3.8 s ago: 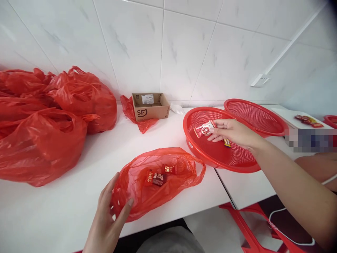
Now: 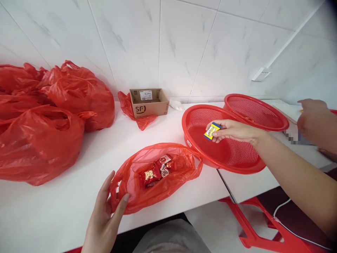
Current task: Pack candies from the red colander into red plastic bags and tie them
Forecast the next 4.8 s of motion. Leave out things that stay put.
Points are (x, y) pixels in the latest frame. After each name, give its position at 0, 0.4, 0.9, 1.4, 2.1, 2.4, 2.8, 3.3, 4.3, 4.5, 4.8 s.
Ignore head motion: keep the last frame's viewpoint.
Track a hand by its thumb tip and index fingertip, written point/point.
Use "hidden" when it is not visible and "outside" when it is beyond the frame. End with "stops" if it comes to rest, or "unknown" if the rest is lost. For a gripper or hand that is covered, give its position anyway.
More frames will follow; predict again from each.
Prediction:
small red plastic bag: (155, 176) (150, 178) (152, 176) (149, 172) (154, 180) (154, 180) (154, 180) (154, 180) (154, 180) (154, 180) (147, 176)
yellow and blue candy: (212, 131) (160, 164) (160, 164) (145, 158) (150, 164) (150, 165) (147, 166) (149, 166) (145, 168) stops
left hand: (128, 189)/(114, 171) (124, 194)/(109, 174) (120, 195)/(109, 177) (114, 187)/(105, 173) (142, 167)/(144, 177) (142, 167)/(144, 178) (139, 168)/(142, 178) (140, 169)/(143, 178) (120, 179)/(121, 170) (120, 186)/(107, 172) (111, 196)/(112, 200)
right hand: (213, 134)/(208, 132) (172, 165)/(163, 141) (169, 170)/(163, 166) (152, 152)/(148, 150) (156, 150)/(155, 149) (156, 150)/(155, 149) (152, 156)/(150, 149) (152, 158)/(150, 151) (158, 146)/(156, 138) (165, 142)/(162, 137) (175, 162)/(172, 150)

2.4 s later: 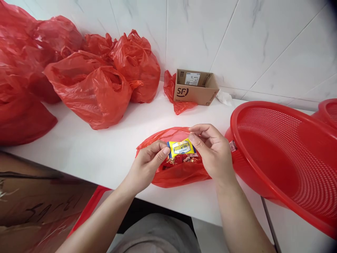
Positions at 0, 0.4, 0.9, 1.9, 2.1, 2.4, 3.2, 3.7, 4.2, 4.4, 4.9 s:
small red plastic bag: (178, 166) (178, 166) (178, 166) (178, 166) (178, 166) (171, 158) (168, 160) hidden (167, 174) (165, 170) (168, 155)
yellow and blue candy: (181, 148) (176, 147) (177, 149) (170, 150) (170, 150) (170, 150) hidden hidden hidden hidden hidden
left hand: (170, 147)/(169, 159) (167, 146)/(166, 158) (168, 148)/(167, 159) (146, 148)/(149, 141) (144, 156)/(137, 139) (135, 160)/(134, 164) unknown
right hand: (192, 135)/(190, 133) (185, 138)/(184, 131) (185, 141)/(185, 133) (193, 133)/(192, 123) (204, 130)/(202, 123) (207, 159)/(208, 144) unknown

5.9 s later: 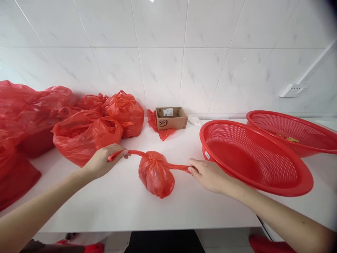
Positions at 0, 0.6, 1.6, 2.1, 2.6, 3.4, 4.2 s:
small red plastic bag: (156, 174) (164, 178) (167, 182) (166, 182) (165, 176) (166, 181) (170, 182)
left hand: (126, 155)/(128, 160) (155, 157)/(155, 162) (156, 165)/(161, 167) (160, 164)/(158, 174) (154, 163)/(157, 166) (159, 164)/(159, 169) (162, 166)/(166, 168)
right hand: (191, 168)/(198, 175) (182, 173)/(175, 158) (183, 168)/(181, 153) (172, 171)/(174, 162) (172, 163)/(173, 161) (171, 166)/(174, 164) (173, 166)/(174, 167)

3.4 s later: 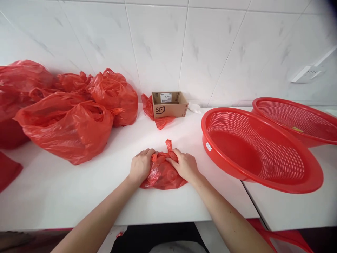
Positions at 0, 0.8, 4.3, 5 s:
large stuffed red plastic bag: (67, 129) (67, 129) (67, 129) (78, 133)
left hand: (154, 155)/(155, 160) (159, 157)/(162, 160) unknown

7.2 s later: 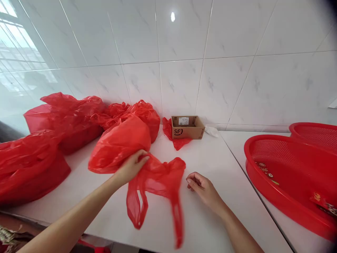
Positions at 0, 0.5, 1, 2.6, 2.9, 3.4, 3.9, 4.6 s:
small red plastic bag: (157, 179) (145, 172) (177, 177) (211, 205) (206, 202) (205, 203) (205, 204) (201, 208)
golden yellow candy: (275, 182) (275, 182) (275, 182) (288, 182) (217, 188) (208, 181) stops
left hand: (150, 154)/(147, 156) (139, 152)/(138, 157) (156, 157)/(156, 167) (184, 196)/(181, 174) (194, 206)/(183, 175) unknown
right hand: (189, 179)/(189, 185) (189, 178)/(187, 183) (205, 171)/(207, 166) (281, 178)/(281, 178) (226, 194)/(224, 193) (248, 202)/(227, 179) (263, 178)/(277, 192) (226, 187)/(225, 180)

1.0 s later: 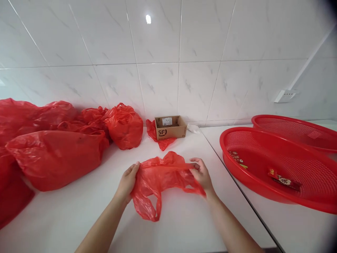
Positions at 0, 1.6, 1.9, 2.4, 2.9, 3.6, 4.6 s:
small red plastic bag: (163, 177) (196, 198) (191, 196) (191, 197) (190, 198) (187, 203) (180, 197)
golden yellow candy: (244, 166) (253, 165) (199, 180) (191, 175) stops
small red candy with gold lettering: hidden hidden hidden hidden hidden (204, 172) (200, 197)
left hand: (140, 161)/(142, 171) (171, 194)/(167, 174) (181, 202)/(169, 174) unknown
right hand: (188, 167)/(190, 162) (248, 163)/(248, 163) (206, 185)/(203, 184) (223, 188)/(206, 170) (235, 165)/(246, 175) (206, 178)/(205, 172) (215, 212)/(192, 184)

